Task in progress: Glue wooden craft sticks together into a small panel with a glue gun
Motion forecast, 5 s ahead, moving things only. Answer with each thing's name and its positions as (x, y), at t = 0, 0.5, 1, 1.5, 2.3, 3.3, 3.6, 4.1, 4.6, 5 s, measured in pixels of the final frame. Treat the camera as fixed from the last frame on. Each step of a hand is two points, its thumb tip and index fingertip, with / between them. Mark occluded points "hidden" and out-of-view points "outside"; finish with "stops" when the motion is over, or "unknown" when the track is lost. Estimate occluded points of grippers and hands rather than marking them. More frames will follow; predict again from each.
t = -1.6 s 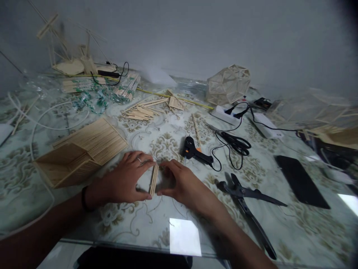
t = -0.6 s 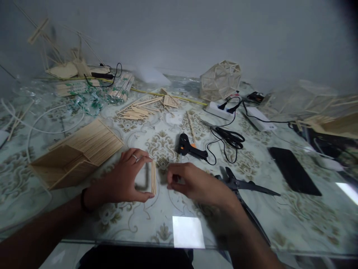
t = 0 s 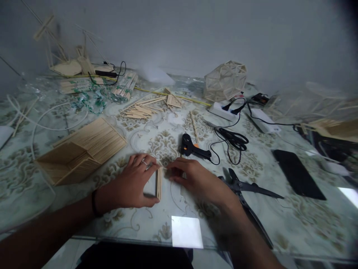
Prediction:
small panel of wooden sticks: (159, 183) (158, 182) (157, 183) (157, 182) (151, 162) (152, 166) (150, 166) (150, 164) (155, 176) (156, 178)
left hand: (157, 200)/(159, 171) (156, 197)/(159, 173) (155, 198)/(157, 172) (154, 197)/(157, 169) (149, 173)/(148, 151) (148, 180)/(150, 151) (146, 179)/(150, 150) (148, 179)/(147, 147) (151, 189)/(155, 165) (152, 191)/(155, 166)
right hand: (170, 178)/(164, 173) (163, 194)/(155, 167) (160, 196)/(155, 168) (164, 191)/(157, 169) (158, 195)/(156, 197) (158, 192)/(156, 196) (182, 185)/(178, 192) (157, 182)/(155, 193) (197, 166)/(193, 167) (159, 194)/(156, 165)

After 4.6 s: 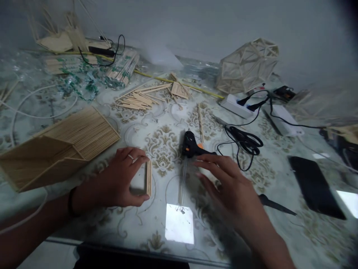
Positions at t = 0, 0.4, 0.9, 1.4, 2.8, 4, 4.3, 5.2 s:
right hand: (198, 172)/(193, 172) (152, 197)/(150, 165) (152, 192)/(151, 164) (155, 190)/(151, 164) (152, 194)/(152, 166) (153, 188)/(153, 165) (158, 175)/(155, 166) (183, 149)/(193, 168)

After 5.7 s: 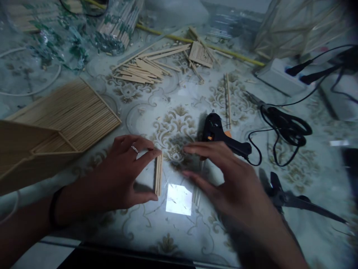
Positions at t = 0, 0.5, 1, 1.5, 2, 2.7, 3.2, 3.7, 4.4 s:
small panel of wooden sticks: (158, 174) (159, 174) (159, 174) (159, 174) (159, 173) (157, 175) (144, 144) (152, 155) (155, 165)
left hand: (152, 190)/(159, 155) (153, 188)/(161, 155) (152, 187)/(160, 154) (152, 187)/(161, 155) (153, 188)/(161, 156) (150, 187)/(160, 157) (143, 160)/(136, 122) (147, 173)/(147, 134) (157, 205)/(158, 135)
right hand: (183, 170)/(183, 156) (163, 185)/(159, 155) (163, 182)/(162, 152) (166, 179)/(161, 152) (164, 181)/(160, 158) (181, 156)/(185, 162) (213, 144)/(211, 159) (218, 146)/(218, 129) (206, 240)/(205, 210)

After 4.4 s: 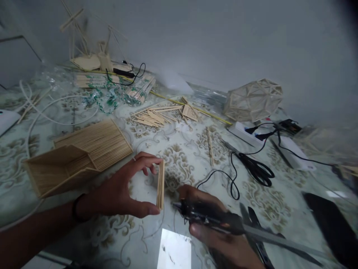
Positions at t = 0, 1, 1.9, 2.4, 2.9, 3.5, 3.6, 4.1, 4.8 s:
small panel of wooden sticks: (161, 185) (163, 188) (164, 192) (165, 195) (166, 200) (166, 201) (165, 202) (166, 205) (166, 209)
black hot glue gun: (208, 214) (200, 214) (200, 206) (201, 204) (202, 200) (203, 200) (203, 200) (205, 198) (206, 196)
left hand: (160, 216)/(164, 164) (161, 221)/(166, 164) (161, 226)/(169, 166) (160, 230)/(169, 169) (159, 238)/(171, 171) (160, 239)/(172, 172) (159, 239)/(172, 172) (158, 243)/(173, 175) (157, 250)/(174, 177)
right hand: (191, 225)/(194, 222) (180, 228)/(177, 198) (180, 214)/(176, 193) (180, 210)/(177, 192) (180, 205)/(177, 188) (182, 205)/(178, 189) (181, 204)/(178, 189) (182, 201)/(179, 188) (181, 197)/(180, 188)

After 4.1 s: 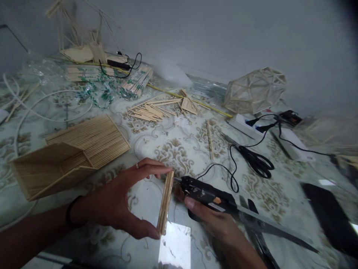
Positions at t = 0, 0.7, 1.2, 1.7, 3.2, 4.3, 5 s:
small panel of wooden sticks: (166, 203) (166, 206) (161, 195) (159, 201) (160, 191) (161, 187) (164, 196)
black hot glue gun: (206, 194) (207, 192) (219, 169) (219, 172) stops
single wooden stick: hidden hidden hidden hidden (182, 198) (177, 196) (172, 200)
left hand: (158, 240)/(173, 171) (157, 247)/(173, 173) (156, 234)/(166, 168) (152, 236)/(164, 176) (148, 214)/(161, 167) (155, 215)/(163, 160) (154, 229)/(171, 169)
right hand: (182, 197)/(178, 183) (181, 193)/(179, 183) (201, 172)/(207, 175) (185, 140)/(181, 140) (179, 188)/(178, 171) (165, 234)/(182, 166) (156, 244)/(177, 167)

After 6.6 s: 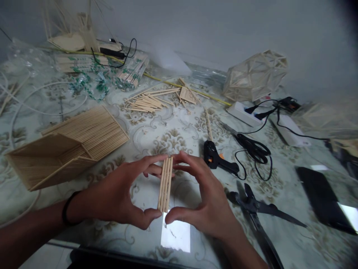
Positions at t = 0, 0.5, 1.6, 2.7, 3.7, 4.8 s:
small panel of wooden sticks: (165, 185) (166, 186) (163, 192) (162, 195) stops
single wooden stick: (169, 185) (170, 186) (167, 193) (166, 196) stops
left hand: (155, 212)/(174, 156) (159, 219)/(171, 154) (152, 218)/(171, 163) (151, 222)/(171, 166) (156, 223)/(174, 164) (159, 229)/(172, 170)
right hand: (157, 219)/(179, 150) (160, 217)/(182, 152) (160, 225)/(182, 155) (158, 230)/(181, 158) (158, 232)/(180, 160) (159, 231)/(184, 161)

